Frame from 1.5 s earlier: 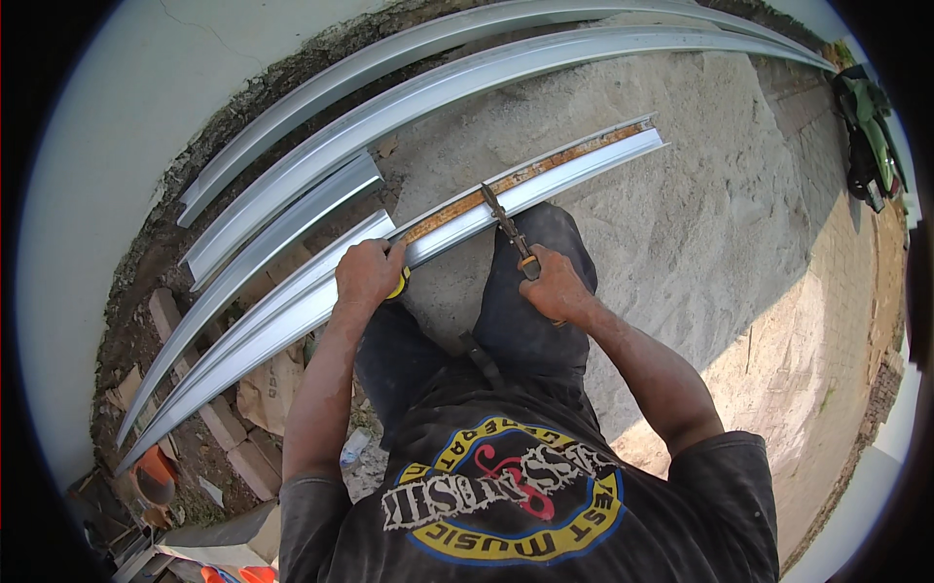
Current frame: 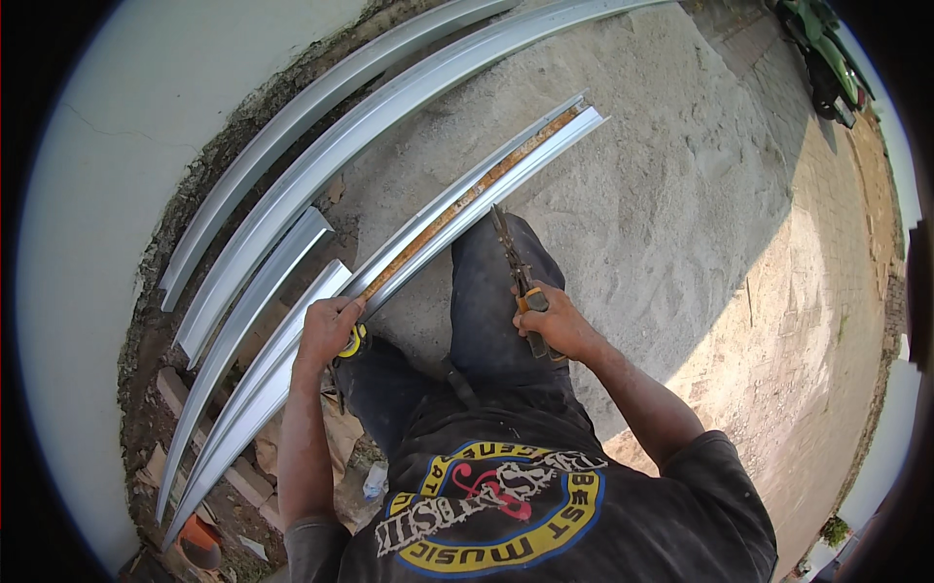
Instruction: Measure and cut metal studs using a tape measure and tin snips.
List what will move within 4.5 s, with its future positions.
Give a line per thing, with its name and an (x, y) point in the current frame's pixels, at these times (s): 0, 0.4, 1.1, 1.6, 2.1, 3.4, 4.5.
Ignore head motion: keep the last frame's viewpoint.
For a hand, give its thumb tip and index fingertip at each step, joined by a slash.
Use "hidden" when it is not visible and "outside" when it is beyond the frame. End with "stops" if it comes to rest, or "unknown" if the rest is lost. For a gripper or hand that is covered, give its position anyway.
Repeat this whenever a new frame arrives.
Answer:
long silver metal stud: (359, 296) (364, 294) (367, 295) (377, 292) (388, 281) (411, 268) (416, 266)
yellow and black tape measure: (350, 341) (357, 341) (363, 347) (373, 343) (379, 337) (393, 326) (393, 324)
tin snips with black and orange handles: (522, 280) (536, 272) (534, 247) (504, 213) (486, 203) (449, 200) (449, 200)
left hand: (359, 300)/(352, 315) (365, 301)/(359, 313) (370, 307)/(361, 318) (373, 305)/(368, 313) (375, 301)/(369, 310) (383, 298)/(377, 304) (381, 297)/(377, 302)
right hand: (521, 319)/(517, 296) (537, 315)/(536, 288) (584, 271)/(568, 230) (532, 199)/(518, 175) (503, 185)/(493, 166) (451, 176)/(439, 167) (453, 180)/(454, 164)

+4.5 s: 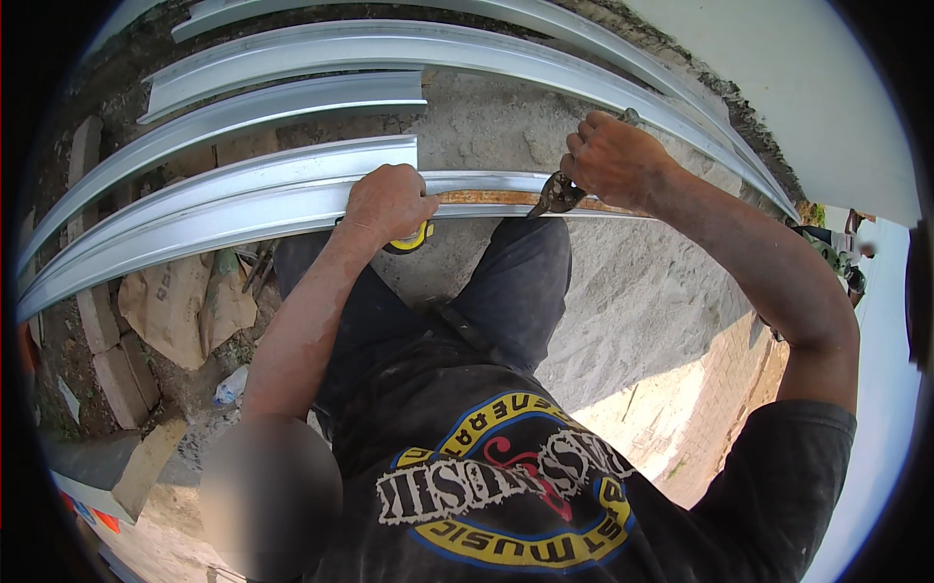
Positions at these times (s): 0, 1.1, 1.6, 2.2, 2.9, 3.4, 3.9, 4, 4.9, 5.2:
long silver metal stud: (412, 195) (354, 191) (354, 191) (354, 191) (354, 191) (366, 183) (358, 187) (357, 188) (365, 188) (366, 195)
yellow and black tape measure: (409, 235) (411, 269) (397, 323) (316, 332) (287, 345) (287, 345) hidden hidden hidden hidden
tin snips with black and orange handles: (571, 182) (641, 229) (641, 238) (475, 321) (547, 293) (535, 296) (533, 299) stops
left hand: (430, 203)/(412, 204) (453, 252)/(442, 258) (435, 298)/(427, 299) (333, 340)/(320, 310) (272, 313)/(252, 299) (464, 205)/(455, 162) (461, 219)/(455, 171) (461, 220)/(456, 169) (467, 230)/(449, 179) (466, 231)/(450, 183)
right hand: (591, 174)/(600, 165) (616, 250)/(617, 221) (604, 277)/(605, 220) (489, 367)/(468, 297) (535, 322)/(533, 302) (523, 325)/(521, 320) (522, 330)/(521, 327) (523, 328)/(519, 323) (519, 332)/(517, 324) (523, 337)/(519, 330)

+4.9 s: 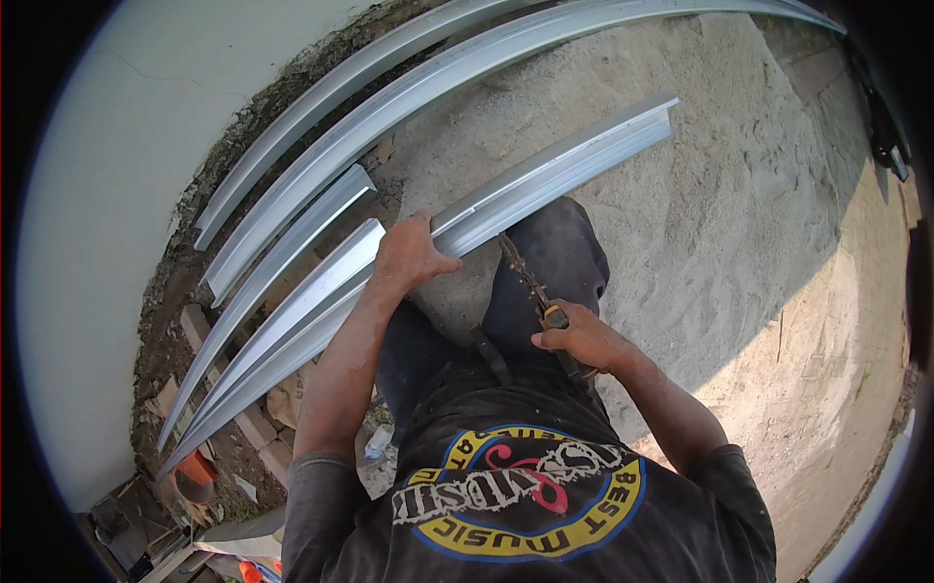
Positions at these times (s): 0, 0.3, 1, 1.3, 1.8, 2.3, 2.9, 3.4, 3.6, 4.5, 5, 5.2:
long silver metal stud: (409, 255) (414, 260) (423, 268) (424, 268) (430, 270) stops
tin snips with black and orange handles: (541, 303) (547, 302) (533, 290) stops
left hand: (457, 265)/(425, 231) (460, 265)/(429, 233) (462, 268)/(438, 239) (464, 270)/(440, 239) stops
right hand: (538, 338)/(549, 326) (541, 341)/(552, 332) (525, 328)/(539, 306) (526, 323)/(538, 308) (528, 325)/(545, 294) (536, 326)/(541, 303) (533, 325)/(539, 310) (541, 326)/(545, 305) (539, 324)/(546, 309) (536, 319)/(544, 290) (527, 319)/(546, 282) (521, 326)/(544, 288)

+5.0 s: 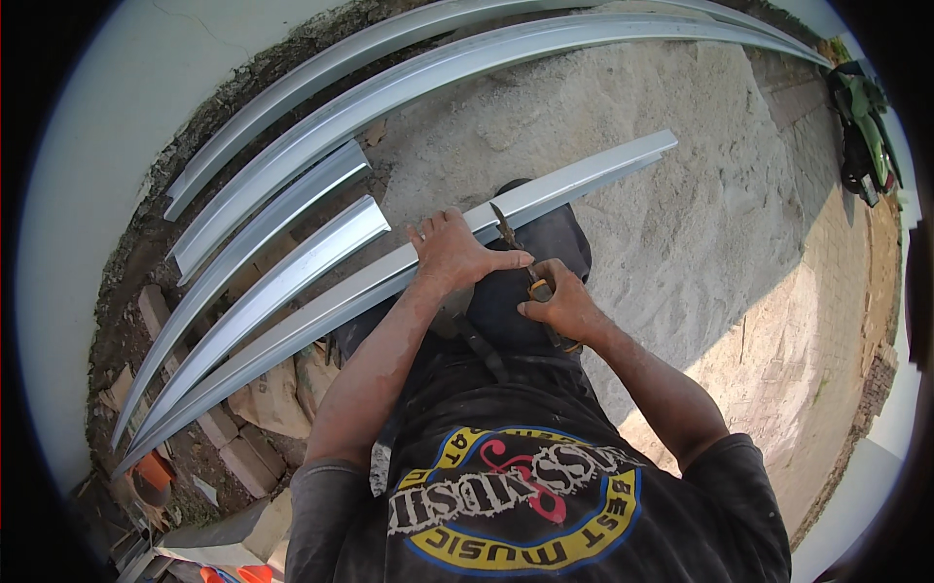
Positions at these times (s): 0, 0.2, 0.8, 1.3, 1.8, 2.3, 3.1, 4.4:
tin snips with black and orange handles: (531, 275) (533, 276) (532, 277) (539, 288) (535, 290) (541, 289) (550, 301) (543, 296)
left hand: (526, 266)/(448, 215) (526, 266)/(449, 216) (487, 262)/(454, 218) (451, 272)/(447, 246) (449, 267)/(438, 244) (445, 266)/(434, 249) stops
right hand: (524, 309)/(539, 274) (522, 314)/(539, 279) (525, 311)/(536, 306) (531, 324)/(544, 329) (535, 325)/(546, 325) (533, 323)/(544, 309) (546, 341)/(558, 328) (542, 329)/(549, 328)

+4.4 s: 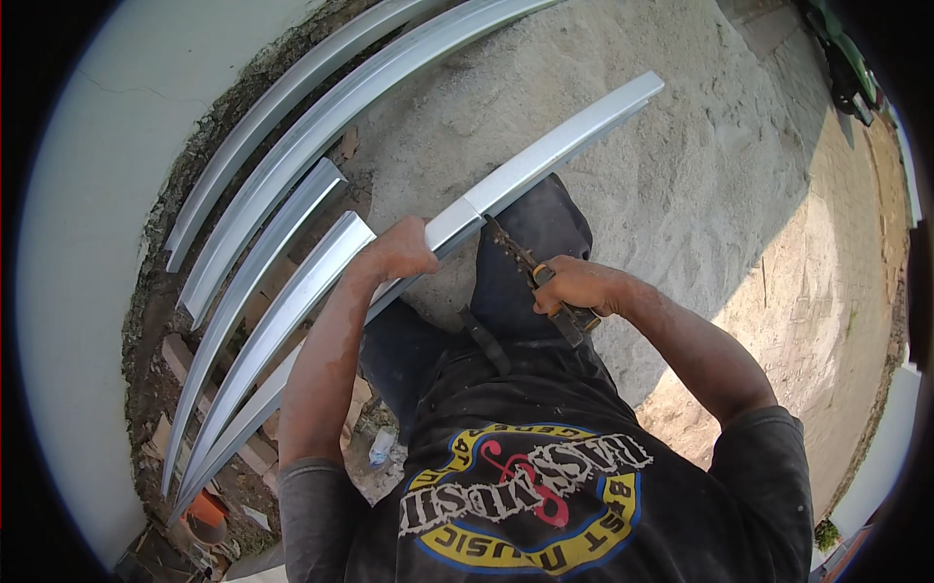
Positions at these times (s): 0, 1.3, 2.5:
long silver metal stud: (401, 265) (400, 260) (416, 292)
tin snips with black and orange handles: (536, 273) (528, 267) (598, 335)
left hand: (429, 267)/(421, 246) (416, 266)/(416, 244) (453, 311)/(442, 256)
right hand: (541, 307)/(548, 304) (536, 305)/(536, 295) (618, 109)/(611, 113)

